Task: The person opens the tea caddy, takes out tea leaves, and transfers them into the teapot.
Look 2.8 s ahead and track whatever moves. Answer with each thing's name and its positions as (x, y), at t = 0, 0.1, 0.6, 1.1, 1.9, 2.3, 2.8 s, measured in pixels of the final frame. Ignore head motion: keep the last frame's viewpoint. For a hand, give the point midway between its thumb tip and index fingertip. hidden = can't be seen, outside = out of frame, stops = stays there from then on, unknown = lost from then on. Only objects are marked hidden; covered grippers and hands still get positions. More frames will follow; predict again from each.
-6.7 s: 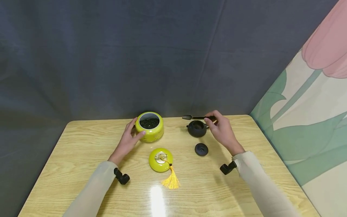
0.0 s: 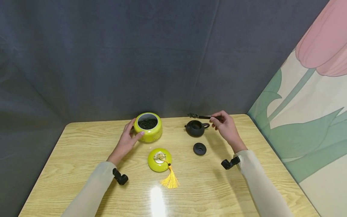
black tea scoop: (204, 117) (206, 118) (209, 125) (207, 125) stops
scoopful of dark tea leaves: (192, 115) (195, 116) (199, 123) (197, 125) (196, 125) (196, 125) hidden
right hand: (215, 118) (217, 119) (221, 124) (216, 125) (212, 129) stops

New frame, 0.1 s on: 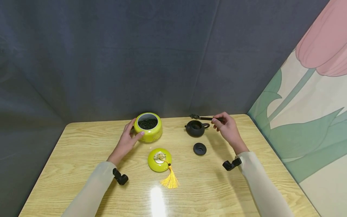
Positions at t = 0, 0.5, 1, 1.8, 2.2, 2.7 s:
black tea scoop: (207, 118) (210, 125) (207, 125) stops
scoopful of dark tea leaves: (195, 116) (199, 123) (197, 125) (196, 125) (196, 125) hidden
right hand: (217, 119) (221, 124) (216, 125) (212, 129) stops

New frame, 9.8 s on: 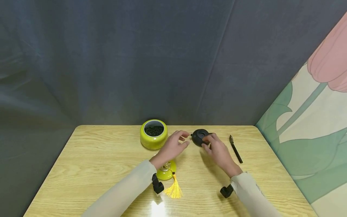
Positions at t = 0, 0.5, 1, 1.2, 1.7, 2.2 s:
yellow-green caddy lid with tassel: (165, 168) (165, 168) (163, 168) (161, 168) (160, 169) (162, 153)
left hand: (193, 138) (172, 137) (151, 133) stops
right hand: (206, 143) (189, 153) (169, 166) (168, 166) (166, 166) (171, 150)

